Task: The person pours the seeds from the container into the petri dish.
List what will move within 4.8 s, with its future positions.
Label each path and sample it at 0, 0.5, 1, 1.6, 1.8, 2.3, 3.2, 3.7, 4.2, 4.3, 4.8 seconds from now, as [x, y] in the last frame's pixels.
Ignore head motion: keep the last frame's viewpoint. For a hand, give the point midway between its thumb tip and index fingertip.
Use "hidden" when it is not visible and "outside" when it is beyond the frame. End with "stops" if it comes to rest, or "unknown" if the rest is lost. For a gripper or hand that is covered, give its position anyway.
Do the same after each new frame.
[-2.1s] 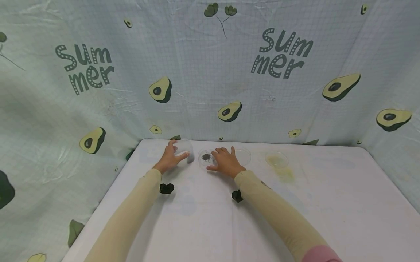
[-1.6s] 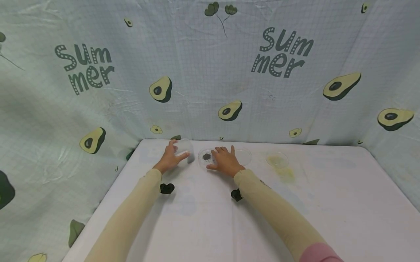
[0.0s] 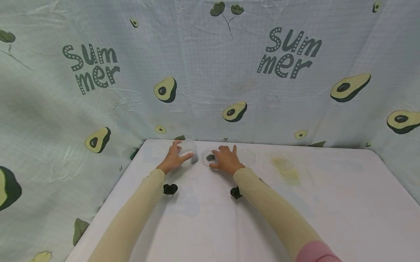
right hand: [209, 159] [208, 159] [212, 158] [223, 157] [226, 157] [231, 157] [238, 155] [242, 155] [244, 156] stops

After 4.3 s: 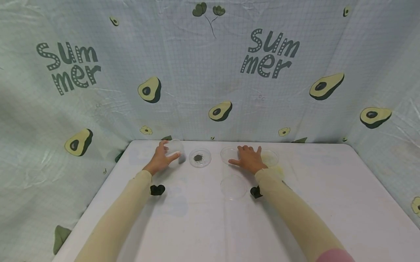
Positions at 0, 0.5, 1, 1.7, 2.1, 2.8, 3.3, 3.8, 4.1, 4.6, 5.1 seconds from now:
clear plastic seed container: hidden [175, 151] [175, 151] [175, 151] [174, 151] [172, 150] [173, 147] [180, 143] [186, 142] [193, 142] [202, 143]

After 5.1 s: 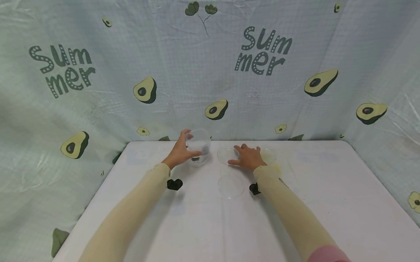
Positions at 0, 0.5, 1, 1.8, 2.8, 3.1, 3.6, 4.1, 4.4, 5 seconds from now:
clear plastic seed container: [199, 142] [205, 142] [207, 143] [207, 140] [207, 144] [208, 145] [208, 144] [209, 144] [211, 143] [215, 142]

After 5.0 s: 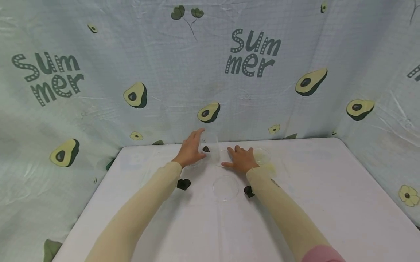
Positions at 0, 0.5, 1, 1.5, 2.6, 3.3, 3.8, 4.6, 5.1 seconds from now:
clear plastic seed container: [208, 145] [212, 146] [213, 146] [214, 146] stops
left hand: [203, 142] [207, 143] [208, 143] [210, 144] [217, 142] [218, 144] [219, 145] unknown

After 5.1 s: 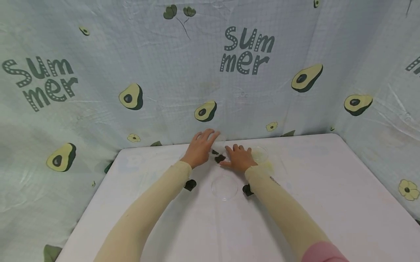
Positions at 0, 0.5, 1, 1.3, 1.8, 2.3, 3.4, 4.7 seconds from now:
clear plastic seed container: [214, 145] [210, 147] [203, 149] [198, 153] [189, 157] [181, 162] [166, 172] [164, 172]
left hand: [211, 141] [205, 144] [196, 149] [193, 152] [184, 156] [176, 161] [161, 170] [159, 165]
right hand: [220, 155] [221, 152] [220, 156] [220, 158] [221, 162] [219, 168] [217, 182] [217, 188]

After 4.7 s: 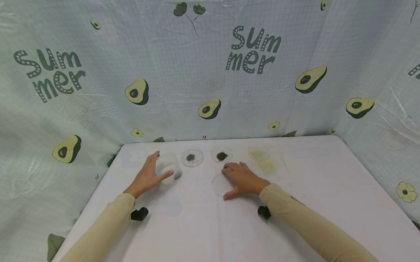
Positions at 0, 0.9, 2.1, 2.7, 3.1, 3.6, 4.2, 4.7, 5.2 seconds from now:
clear round petri dish lid: [224, 184] [226, 177] [221, 169] [220, 166] [221, 163] [221, 160] [220, 157] stops
right hand: [220, 184] [222, 174] [216, 165] [216, 162] [217, 162] [217, 159] [215, 158] stops

